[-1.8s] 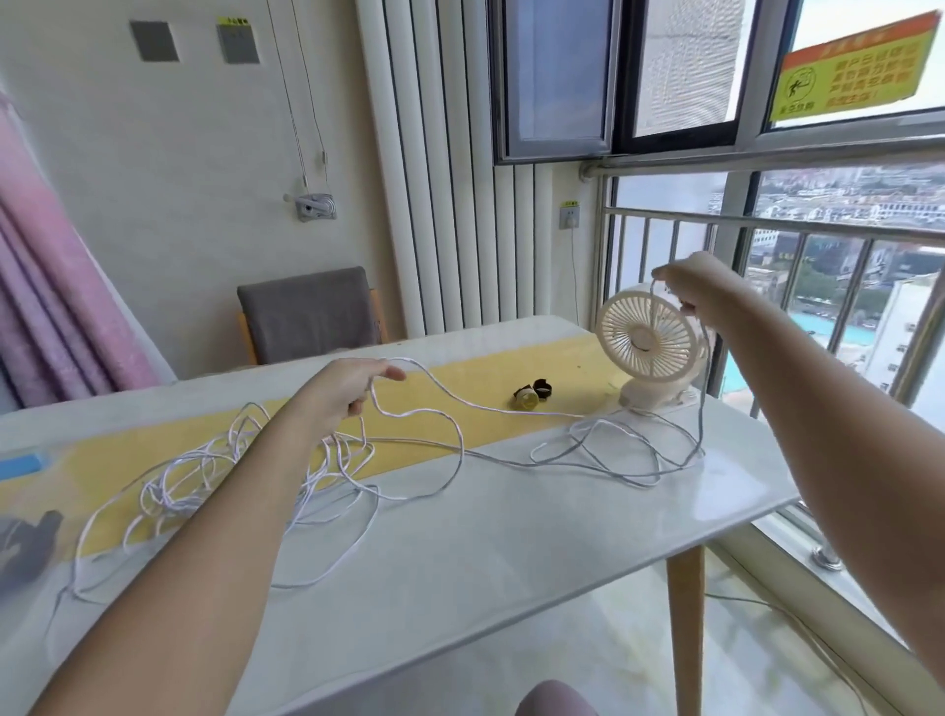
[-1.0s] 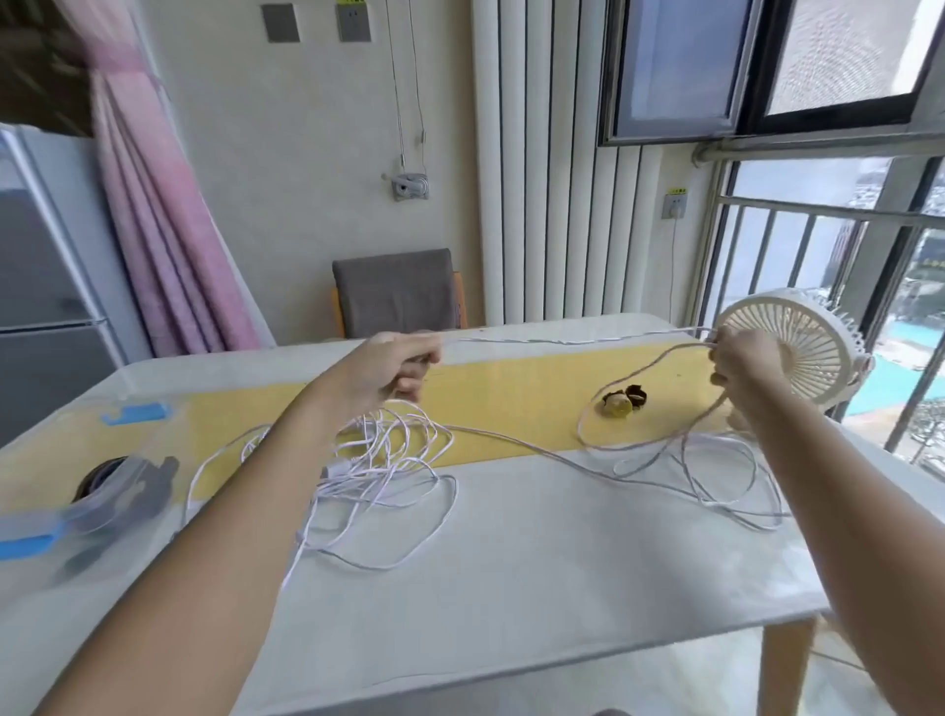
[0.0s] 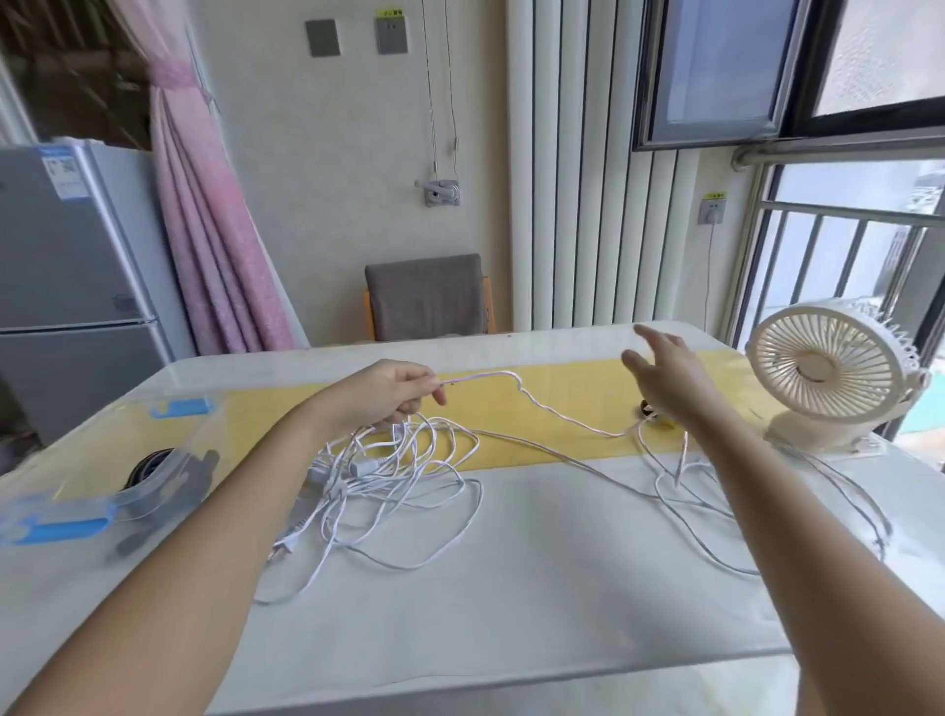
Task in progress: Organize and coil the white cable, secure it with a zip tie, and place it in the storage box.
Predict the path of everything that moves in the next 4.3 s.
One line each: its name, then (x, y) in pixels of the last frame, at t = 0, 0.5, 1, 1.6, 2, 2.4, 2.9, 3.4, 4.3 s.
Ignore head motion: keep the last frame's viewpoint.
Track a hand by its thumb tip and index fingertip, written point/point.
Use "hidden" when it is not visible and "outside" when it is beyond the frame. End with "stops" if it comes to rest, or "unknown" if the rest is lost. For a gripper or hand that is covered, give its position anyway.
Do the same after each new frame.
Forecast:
white extension cable: (620, 434) (646, 431) (668, 422) (603, 415) (635, 430) (615, 421) (636, 438) (607, 440) (661, 464)
tangled white extension cable: (384, 472) (384, 472) (423, 431) (376, 423) (359, 399) (386, 380) (406, 406) (339, 404) (340, 424)
left hand: (438, 378)/(438, 405) (384, 383)/(378, 407) (502, 342)/(497, 368) (344, 363)/(337, 379) (422, 354)/(411, 370) (446, 392)/(444, 398) (406, 406)/(408, 408) (282, 329)/(279, 344) (417, 453)/(419, 427)
right hand: (622, 352)/(631, 330) (726, 345)/(711, 348) (511, 333)/(495, 368) (667, 330)/(645, 350) (540, 372)/(523, 344) (472, 418)/(480, 447) (537, 362)/(526, 382) (622, 356)/(600, 361) (511, 437)/(514, 429)

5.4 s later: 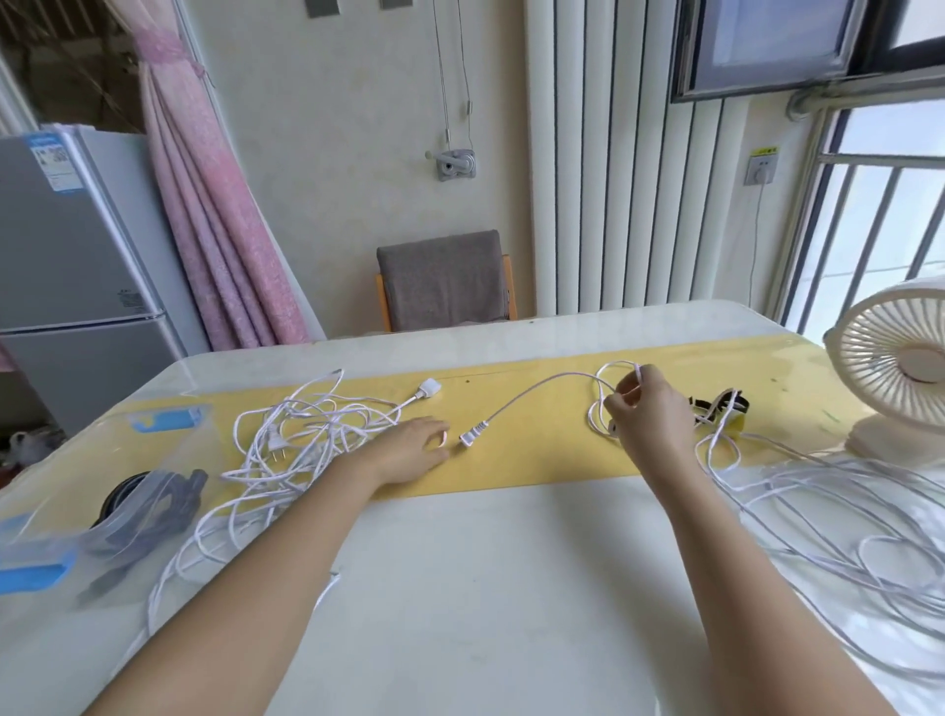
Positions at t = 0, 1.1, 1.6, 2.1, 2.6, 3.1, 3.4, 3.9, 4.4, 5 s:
white extension cable: (738, 487) (723, 464) (649, 468) (626, 457) (628, 456) (630, 453) (496, 420) (442, 440) (429, 472) (499, 441)
left hand: (451, 448)/(448, 421) (536, 415)/(545, 453) (439, 403)/(474, 392) (413, 393)/(459, 395) (407, 387)/(438, 400) (474, 414)/(494, 492) (480, 419)/(503, 485) (411, 402)/(426, 366) (417, 407)/(407, 361) (495, 441)/(512, 487)
right hand: (616, 396)/(623, 395) (558, 371)/(552, 398) (492, 444)/(491, 469) (445, 480)/(450, 482) (439, 508)/(459, 516) (459, 446)/(492, 447) (528, 386)/(567, 404) (474, 460)/(492, 476) (444, 474)/(433, 498) (523, 406)/(527, 407)

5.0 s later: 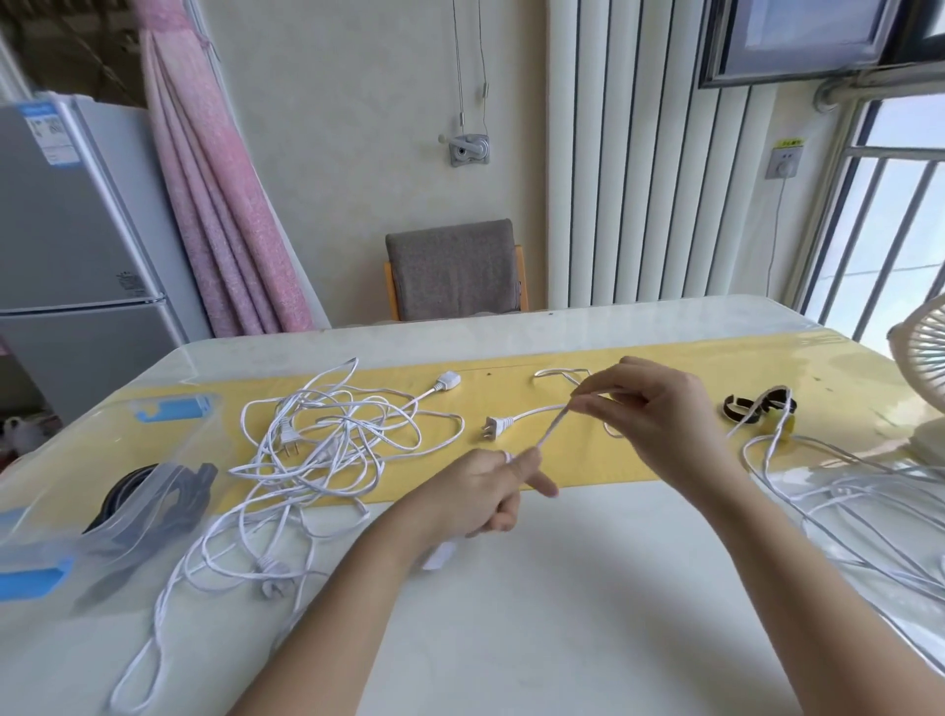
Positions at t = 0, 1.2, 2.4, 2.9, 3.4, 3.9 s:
white extension cable: (543, 440) (455, 492) (505, 447) (449, 458) (451, 413) (498, 475)
left hand: (541, 441)/(555, 491) (454, 393)/(485, 411) (495, 386)/(494, 420) (447, 375)/(485, 373) (480, 402)/(494, 391) (524, 424)/(522, 518)
right hand: (571, 402)/(576, 404) (468, 523)/(475, 536) (598, 379)/(591, 380) (482, 498)/(505, 510) (489, 492)/(498, 498) (666, 331)/(655, 333)

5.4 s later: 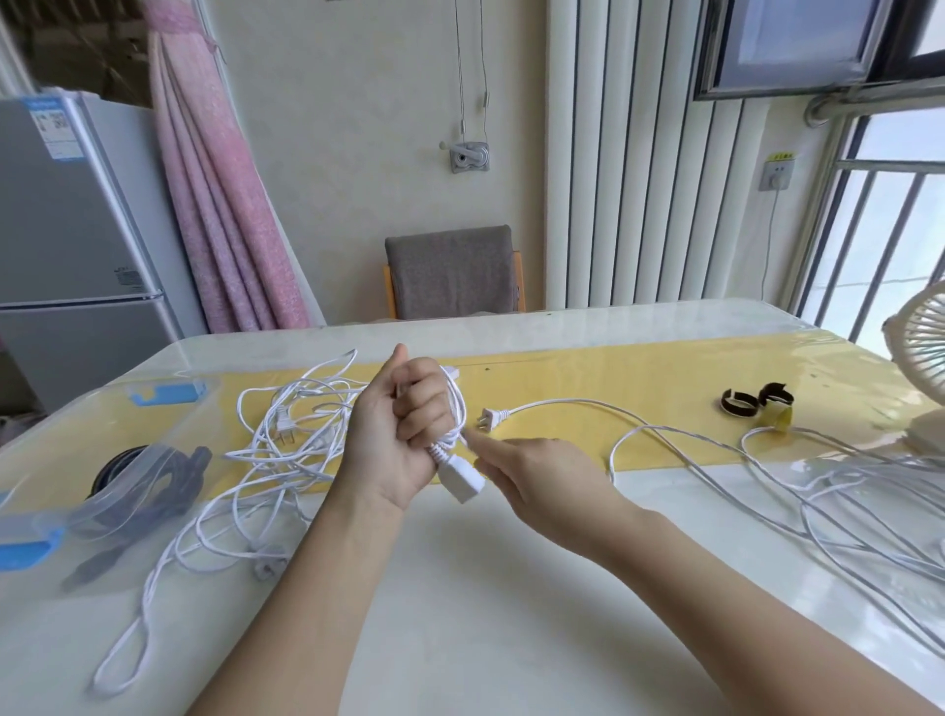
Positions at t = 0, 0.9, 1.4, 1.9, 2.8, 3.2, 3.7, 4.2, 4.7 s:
white extension cable: (452, 416) (457, 396) (510, 443) (452, 425) (441, 386) (498, 442) (496, 439) (367, 415) (413, 458)
left hand: (429, 344)/(424, 376) (478, 381)/(481, 432) (537, 409)/(494, 459) (452, 356)/(463, 391) (480, 380)/(476, 404) (508, 394)/(505, 473) (491, 363)/(460, 413) (317, 363)/(305, 379) (383, 338)/(419, 359)
right hand: (478, 458)/(453, 432) (499, 422)/(493, 436) (547, 379)/(568, 393) (495, 463)/(494, 492) (515, 489)/(508, 496) (596, 410)/(586, 414) (618, 422)/(596, 426) (512, 455)/(496, 433) (474, 523)/(461, 522)

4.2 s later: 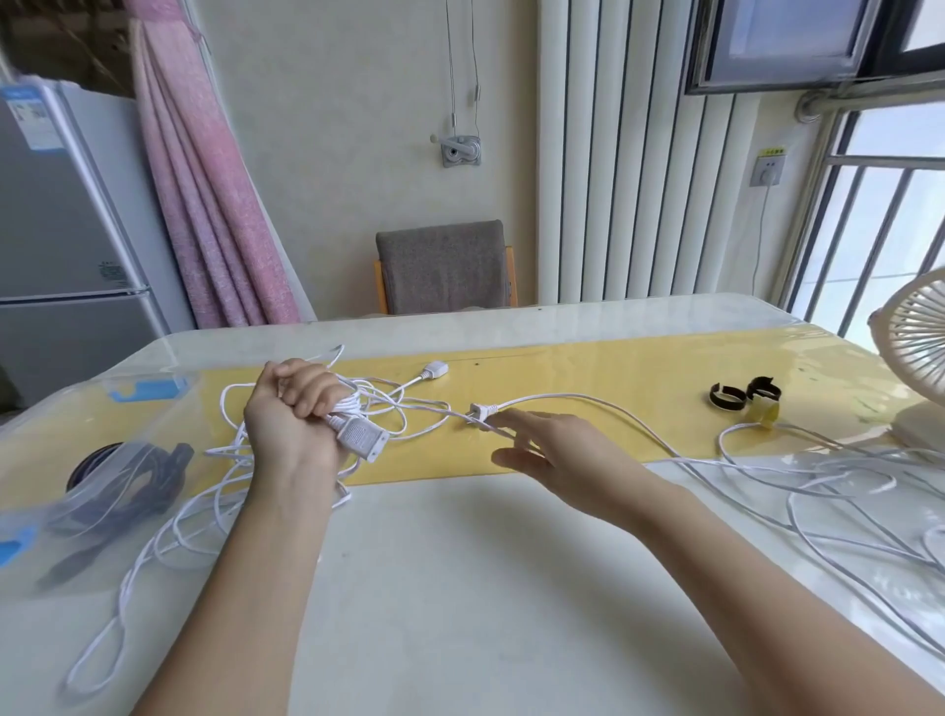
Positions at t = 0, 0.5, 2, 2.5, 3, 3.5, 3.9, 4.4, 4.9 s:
white extension cable: (350, 410) (396, 453) (433, 411) (453, 390) (482, 433) (470, 460) (437, 440) (431, 419) (406, 414)
left hand: (298, 357)/(285, 373) (365, 331)/(402, 353) (401, 338)/(443, 350) (485, 384)/(504, 396) (492, 375)/(516, 466) (495, 422)/(445, 461) (458, 376)/(415, 440) (425, 344)/(428, 384) (358, 346)/(390, 355)
right hand: (498, 450)/(483, 428) (457, 519)/(445, 518) (486, 462)/(497, 481) (479, 489)/(481, 500) (510, 420)/(509, 415) (574, 376)/(556, 380) (580, 380)/(562, 399) (570, 410)/(553, 430) (465, 494)/(489, 536)

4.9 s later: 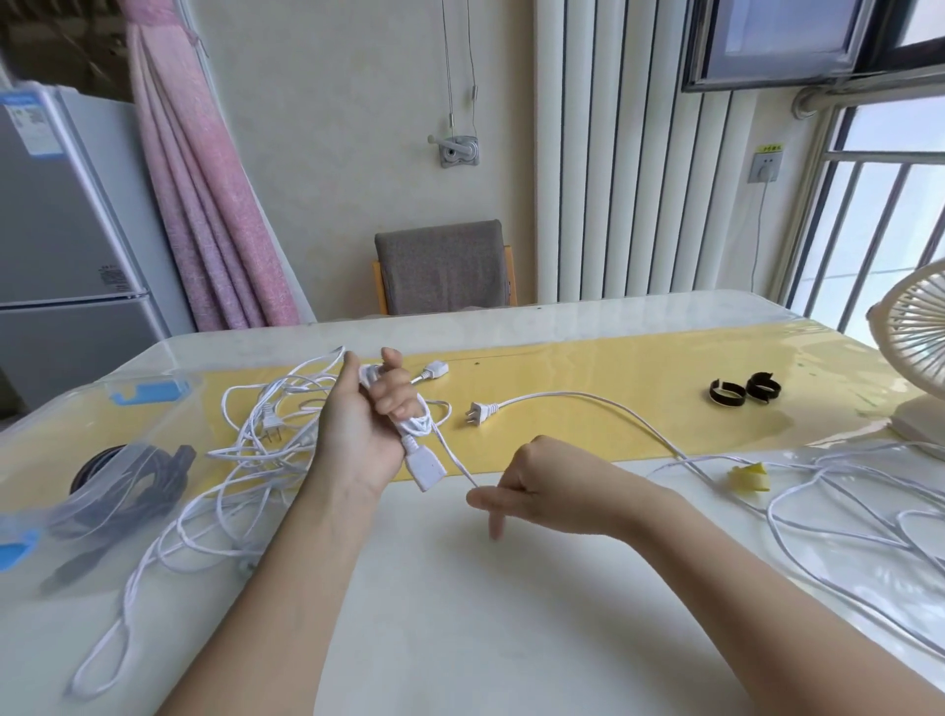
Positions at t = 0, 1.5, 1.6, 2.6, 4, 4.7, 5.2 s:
white extension cable: (406, 413) (468, 430) (454, 427) (433, 418) (464, 463) (490, 481) (494, 494)
yellow hook-and-loop cable tie: (749, 478) (749, 478) (749, 478) (749, 478) (717, 506) (682, 387) (655, 385)
left hand: (358, 346)/(390, 355) (473, 371)/(474, 412) (461, 366)/(464, 404) (395, 345)/(421, 378) (461, 401)/(449, 425) (504, 414)/(477, 453) (515, 434)/(479, 470)
right hand: (466, 491)/(490, 534) (516, 414)/(523, 447) (518, 409)/(522, 439) (465, 470)/(477, 488) (687, 520)/(674, 483) (673, 396)/(672, 373) (644, 389)/(632, 359)

